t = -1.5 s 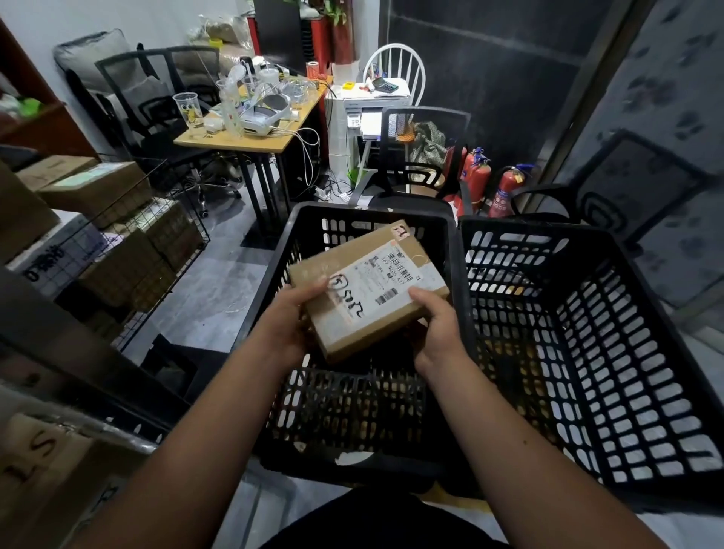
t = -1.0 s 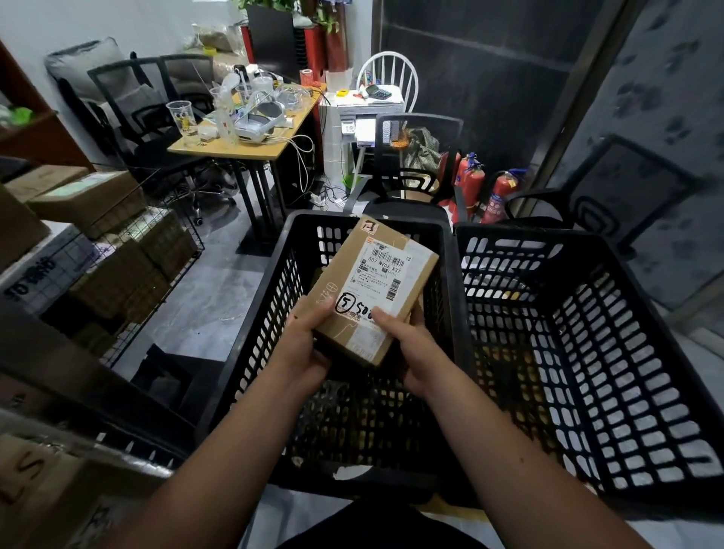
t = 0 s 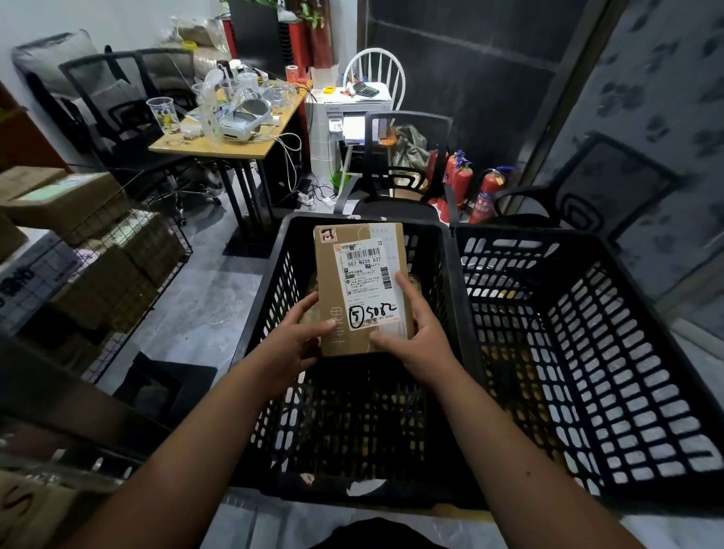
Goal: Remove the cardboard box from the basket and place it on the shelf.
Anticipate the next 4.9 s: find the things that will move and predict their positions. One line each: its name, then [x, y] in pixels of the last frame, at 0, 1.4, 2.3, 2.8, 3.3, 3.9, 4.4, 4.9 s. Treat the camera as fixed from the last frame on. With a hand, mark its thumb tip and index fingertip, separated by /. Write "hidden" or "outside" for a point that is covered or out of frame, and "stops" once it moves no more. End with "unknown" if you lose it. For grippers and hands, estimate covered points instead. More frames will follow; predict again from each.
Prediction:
cardboard box marked 5082: [362, 289] [358, 366] hidden hidden hidden hidden hidden hidden
left hand: [338, 329]/[328, 297] [331, 463]/[268, 436] unknown
right hand: [372, 339]/[393, 275] [438, 429]/[436, 337] unknown

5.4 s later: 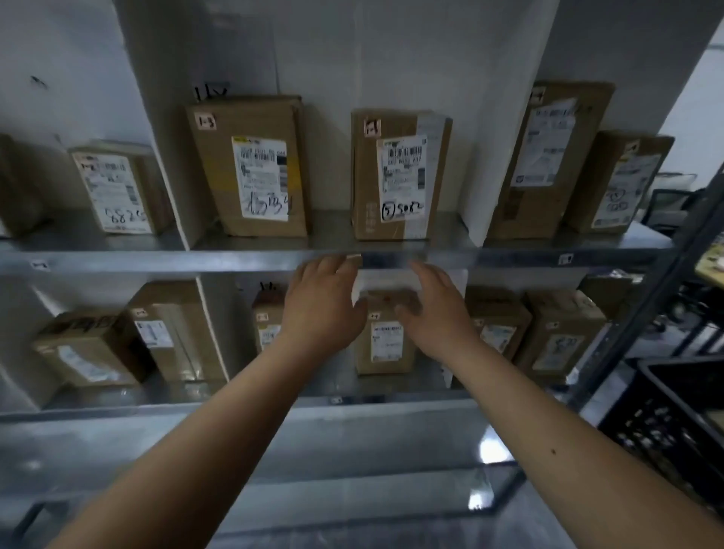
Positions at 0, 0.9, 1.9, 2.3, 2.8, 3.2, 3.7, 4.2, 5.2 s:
left hand: [368, 293]/[358, 255] [581, 458]/[579, 410] outside outside outside outside outside outside outside
right hand: [398, 304]/[412, 259] [607, 482]/[623, 449] outside outside outside outside outside outside outside

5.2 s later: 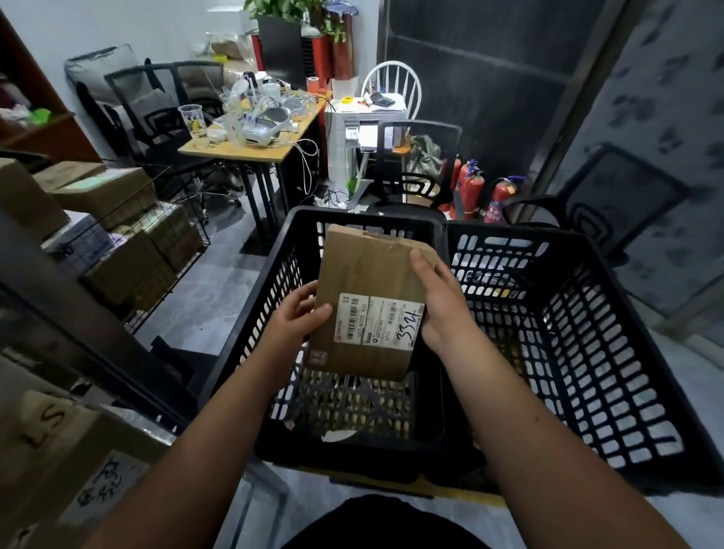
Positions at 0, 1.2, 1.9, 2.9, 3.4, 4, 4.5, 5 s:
cardboard box marked 3321: [371, 303] [359, 246] [372, 247] [368, 246] [372, 250] [361, 277] [302, 460] hidden
left hand: [330, 309]/[324, 288] [330, 262]/[313, 259] [346, 257]/[333, 245] [314, 260]/[310, 235] [323, 280]/[310, 244] [345, 342]/[316, 293] outside unknown
right hand: [405, 254]/[404, 253] [391, 276]/[389, 281] [403, 281]/[419, 253] [376, 289]/[398, 236] [386, 294]/[407, 241] [412, 323]/[411, 255] [413, 479]/[380, 390] unknown

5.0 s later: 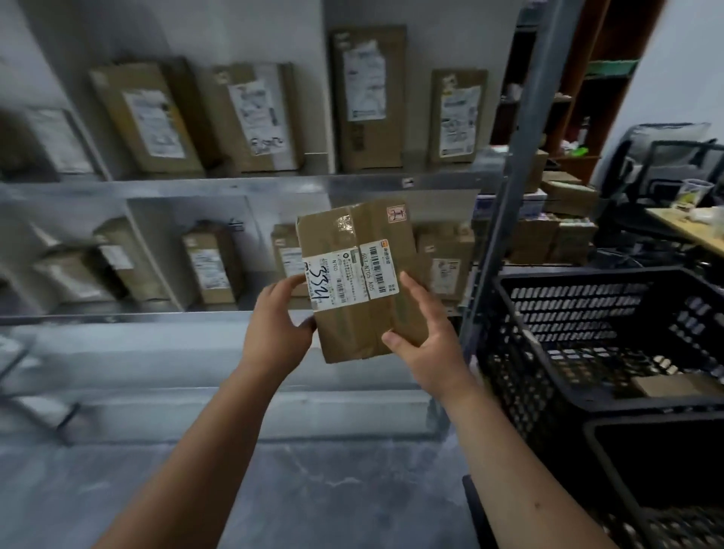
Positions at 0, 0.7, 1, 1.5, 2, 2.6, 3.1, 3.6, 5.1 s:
cardboard box marked 3321: [362, 281] outside outside outside outside outside outside outside outside
left hand: [317, 317]/[305, 273] outside outside outside outside outside outside outside outside
right hand: [383, 333]/[402, 272] [34, 457]/[7, 399] outside outside outside outside outside outside/[5, 272] outside/[5, 307]

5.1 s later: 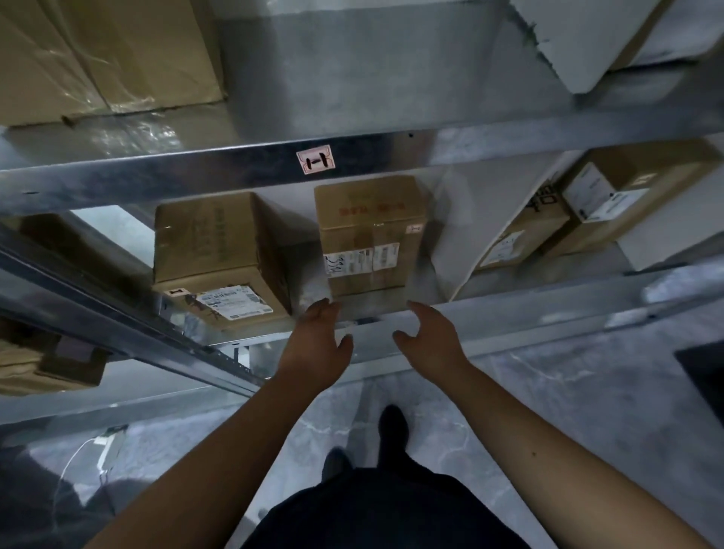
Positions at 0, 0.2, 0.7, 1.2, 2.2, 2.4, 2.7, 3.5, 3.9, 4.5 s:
left hand: [352, 335]/[338, 301] [368, 347]/[359, 311] [513, 379]/[502, 327] outside outside outside outside outside outside outside
right hand: [395, 332]/[412, 304] [400, 354]/[413, 319] [531, 387]/[548, 338] outside outside outside outside outside outside outside

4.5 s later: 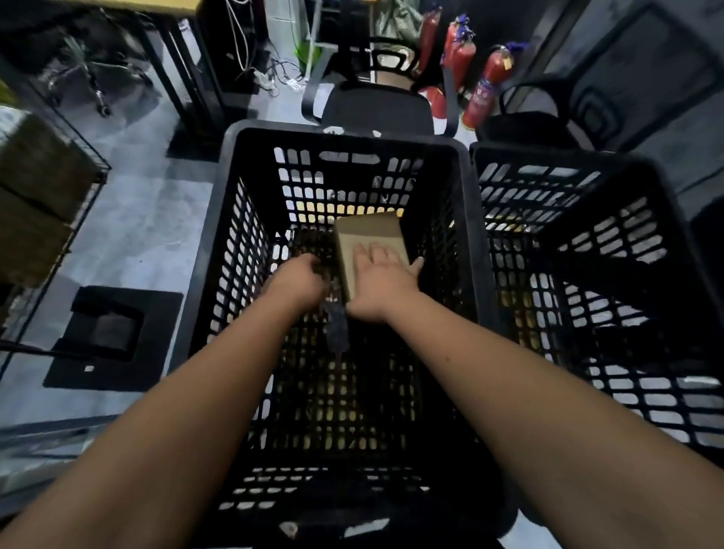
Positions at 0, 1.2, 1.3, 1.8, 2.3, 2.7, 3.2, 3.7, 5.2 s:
small cardboard box with white label: [371, 251] [339, 294] [340, 302] [332, 297] [327, 257] [322, 229] [329, 208] [340, 252] [345, 237]
left hand: [320, 278]/[317, 262] [290, 331]/[305, 281] [293, 333]/[310, 286] [320, 332]/[309, 294] [297, 250]/[297, 262] [301, 249]/[307, 249] [329, 261]/[332, 253] [302, 274]/[298, 259] [299, 299]/[273, 242]
right hand: [336, 301]/[361, 240] [361, 280]/[380, 273] [362, 278]/[374, 286] [350, 274]/[350, 287] [361, 279]/[365, 238] [365, 236]/[391, 218] [365, 250]/[378, 233] [385, 232]/[397, 230] [365, 302]/[377, 219]

